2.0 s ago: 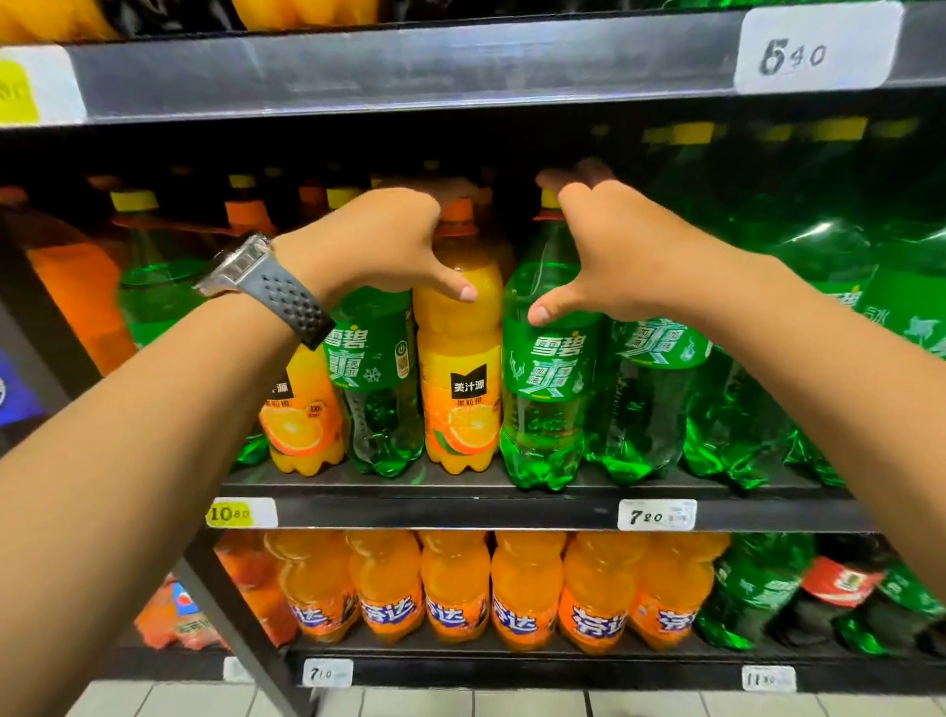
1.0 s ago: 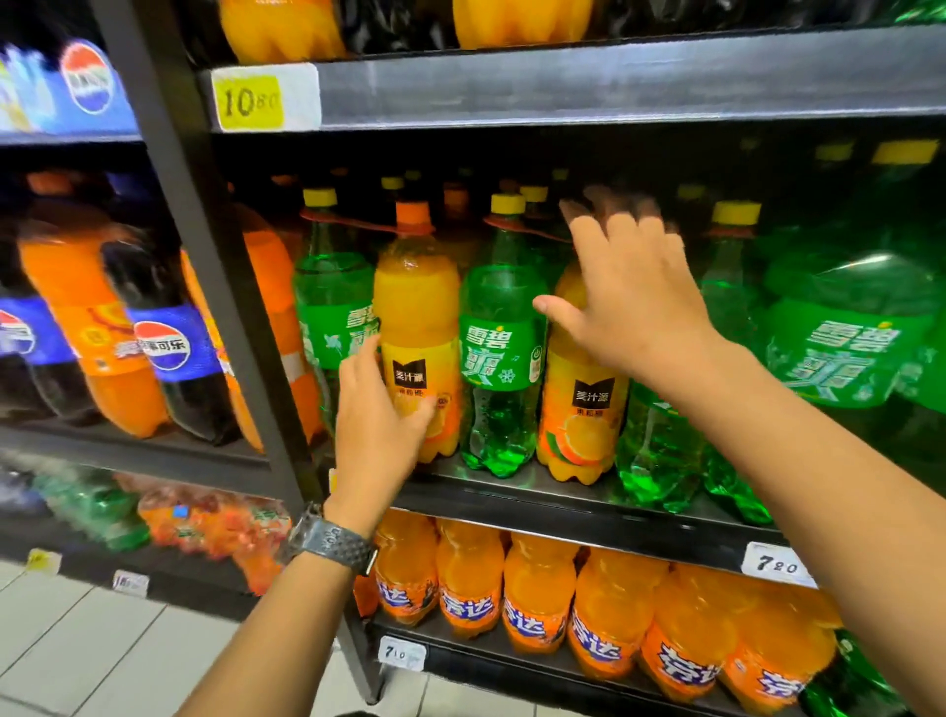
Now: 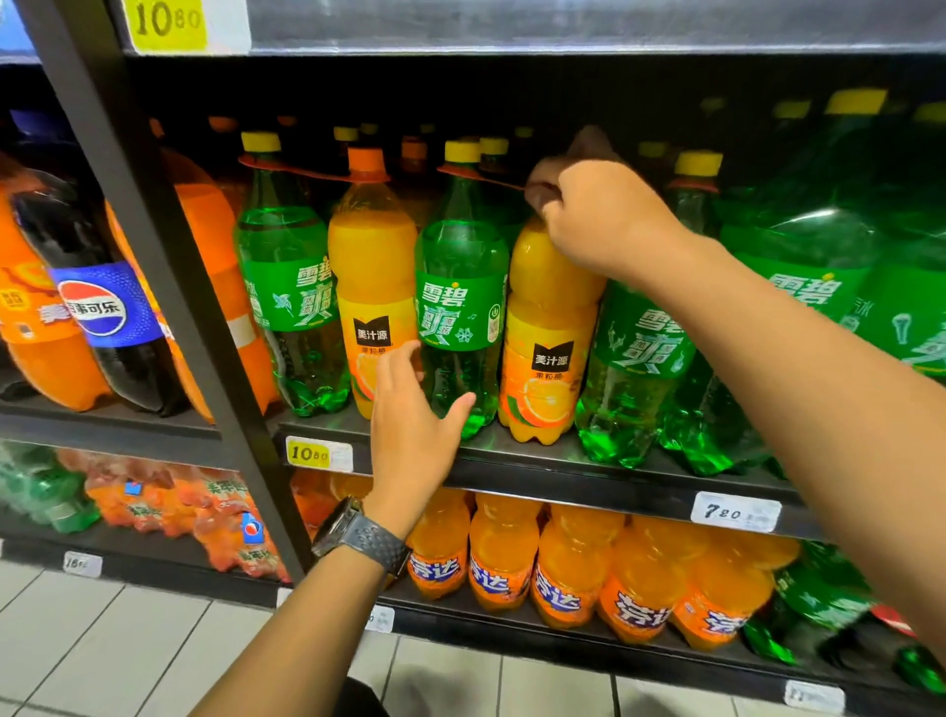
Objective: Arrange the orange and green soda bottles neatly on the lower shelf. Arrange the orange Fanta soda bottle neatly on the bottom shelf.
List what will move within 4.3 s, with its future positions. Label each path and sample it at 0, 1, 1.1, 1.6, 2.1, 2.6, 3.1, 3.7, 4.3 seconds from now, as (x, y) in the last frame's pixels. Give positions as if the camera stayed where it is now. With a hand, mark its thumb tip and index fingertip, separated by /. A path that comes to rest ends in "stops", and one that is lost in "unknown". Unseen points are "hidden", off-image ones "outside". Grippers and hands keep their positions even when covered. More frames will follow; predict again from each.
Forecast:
orange juice bottle: (550, 322) (540, 378) stops
left hand: (473, 391)/(418, 339) (430, 589)/(434, 567) (429, 601)/(434, 579) (395, 576)/(365, 535) (396, 577)/(370, 545) (570, 633)/(552, 565) (577, 641)/(568, 578) (535, 633)/(517, 585) (622, 674)/(609, 621)
right hand: (540, 193)/(534, 195) (590, 594)/(591, 591) (592, 598)/(596, 583) (557, 598)/(571, 579) (570, 594)/(572, 569) (585, 635)/(583, 583) (585, 632)/(582, 583) (641, 636)/(636, 609) (657, 634)/(658, 593)

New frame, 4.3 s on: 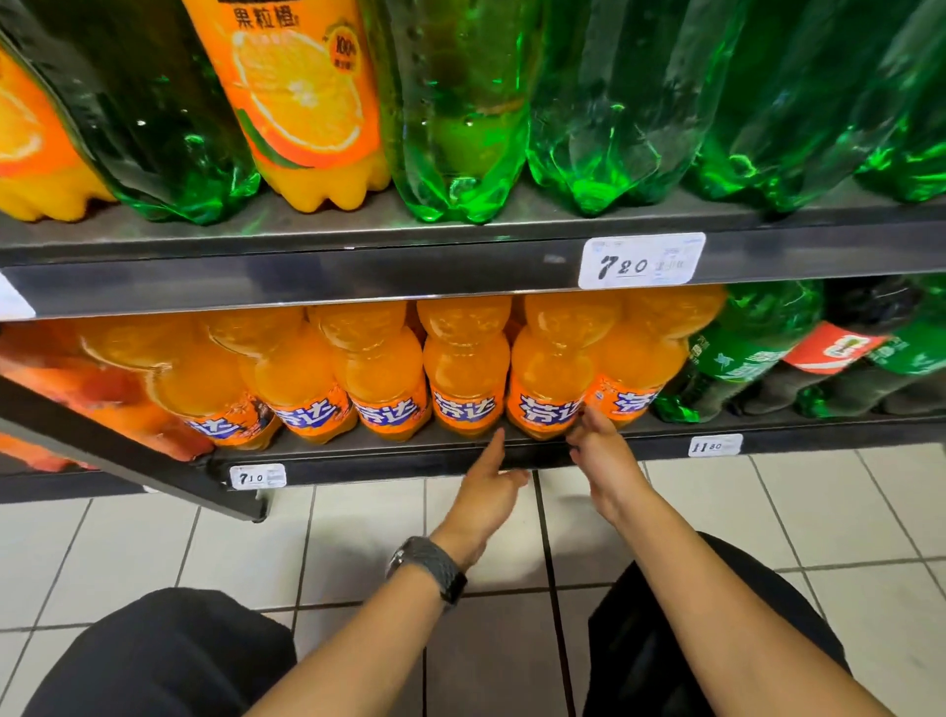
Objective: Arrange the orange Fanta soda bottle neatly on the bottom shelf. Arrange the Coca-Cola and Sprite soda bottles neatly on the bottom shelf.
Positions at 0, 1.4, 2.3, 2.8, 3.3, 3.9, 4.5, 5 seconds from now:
Sprite and Coca-Cola twin pack: (780, 347) (780, 347) (780, 347) (780, 347) (803, 348) (787, 352) (792, 343) (812, 346)
left hand: (525, 473)/(514, 425) (655, 437)/(651, 378) (723, 431)/(736, 410) (794, 364)/(811, 359) outside (913, 271)/(863, 281) (884, 265)/(829, 272) (848, 275)/(850, 304)
right hand: (564, 427)/(565, 387) (652, 390)/(638, 375) (793, 507)/(771, 501) outside outside outside outside outside

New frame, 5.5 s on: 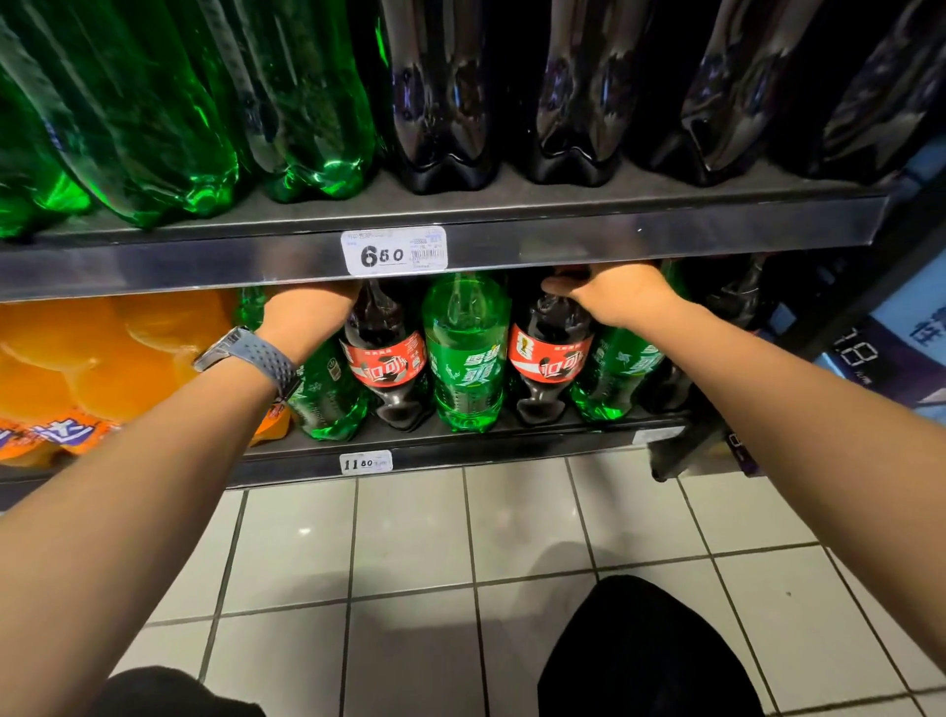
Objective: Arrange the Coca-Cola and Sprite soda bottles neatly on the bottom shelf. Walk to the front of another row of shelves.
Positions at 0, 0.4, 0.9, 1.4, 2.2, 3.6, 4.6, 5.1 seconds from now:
Sprite and Coca-Cola twin pack: (508, 352) (504, 352) (515, 354) (524, 357) (515, 353) (545, 305) (545, 305) hidden
Sprite and Coca-Cola twin pack: (665, 347) (665, 347) (662, 339) (663, 342) (663, 343) (702, 320) (702, 320) hidden
left hand: (358, 281)/(354, 249) (364, 287)/(353, 301) (496, 331)/(469, 316) (692, 309)/(644, 292) (675, 316)/(632, 307) (694, 310)/(691, 285) unknown
right hand: (543, 281)/(573, 271) (562, 285)/(607, 295) (730, 321)/(768, 276) (724, 282)/(760, 282) (703, 278)/(737, 309) outside unknown

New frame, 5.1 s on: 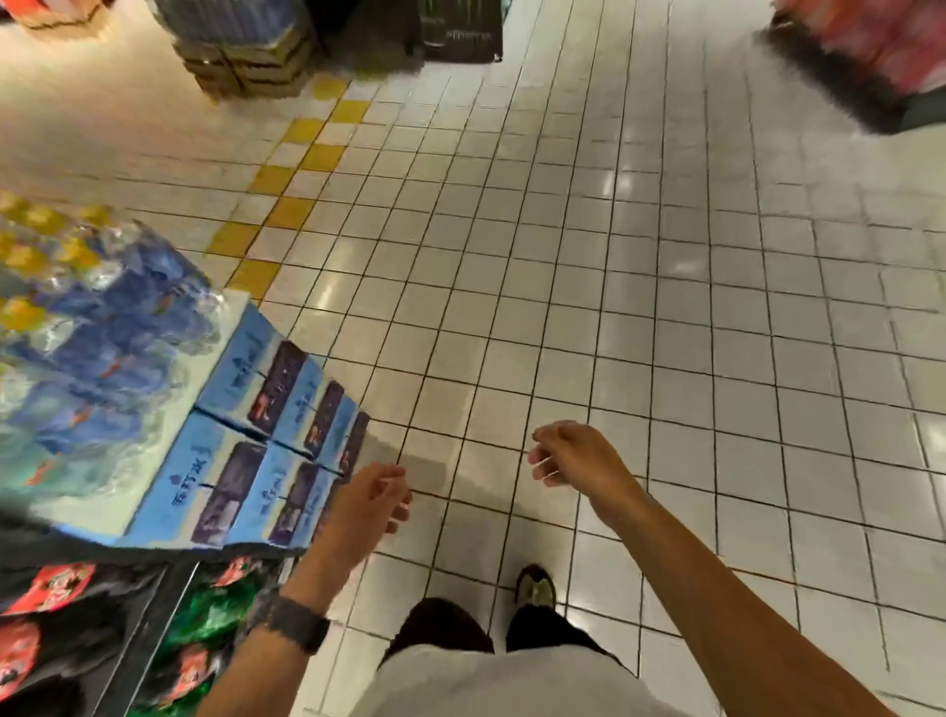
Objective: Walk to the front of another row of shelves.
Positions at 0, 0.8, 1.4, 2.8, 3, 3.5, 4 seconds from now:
left hand: (398, 485)/(406, 480) (559, 95)/(562, 101) outside outside outside outside outside
right hand: (540, 433)/(530, 441) (643, 161)/(639, 168) outside outside outside outside outside

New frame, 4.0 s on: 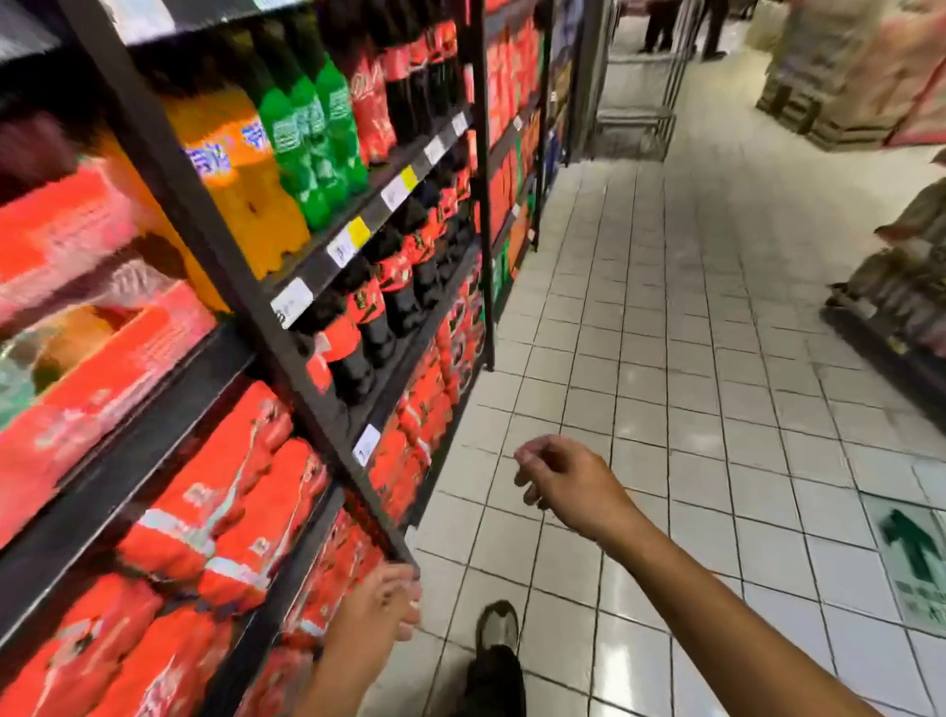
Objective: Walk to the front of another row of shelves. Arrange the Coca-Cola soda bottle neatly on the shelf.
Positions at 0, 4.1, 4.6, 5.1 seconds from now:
left hand: (406, 593)/(412, 582) (293, 341)/(283, 352) (370, 262)/(342, 265) (368, 260)/(345, 270)
right hand: (522, 452)/(516, 464) (349, 275)/(344, 283) (397, 226)/(391, 220) (383, 234)/(361, 227)

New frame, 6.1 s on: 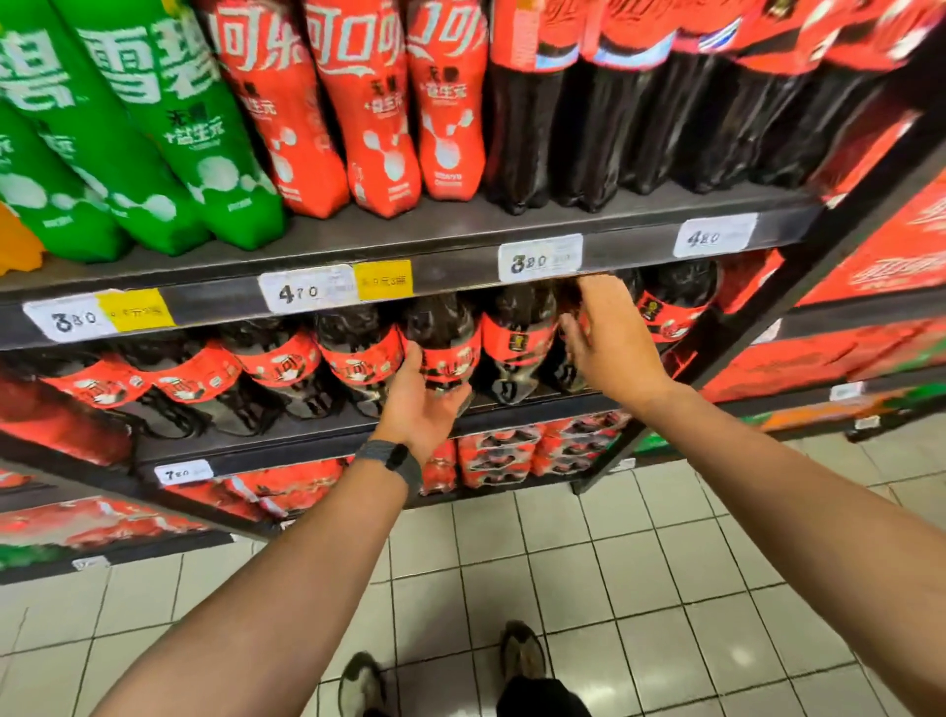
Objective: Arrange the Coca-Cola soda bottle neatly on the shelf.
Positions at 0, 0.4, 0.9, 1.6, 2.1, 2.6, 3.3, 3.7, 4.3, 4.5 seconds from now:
left hand: (421, 342)/(456, 339) (418, 338)/(441, 343) (442, 329)/(449, 331) (480, 365)/(481, 385) (526, 326)/(542, 328) (620, 336)/(583, 328) (781, 215)/(793, 186) outside outside outside
right hand: (567, 315)/(563, 275) (536, 297)/(548, 287) (511, 298)/(528, 272) (540, 296)/(540, 263) (720, 290)/(705, 251) (690, 374)/(683, 324) (791, 229)/(782, 238) outside (894, 63)/outside (853, 123)/(910, 69)

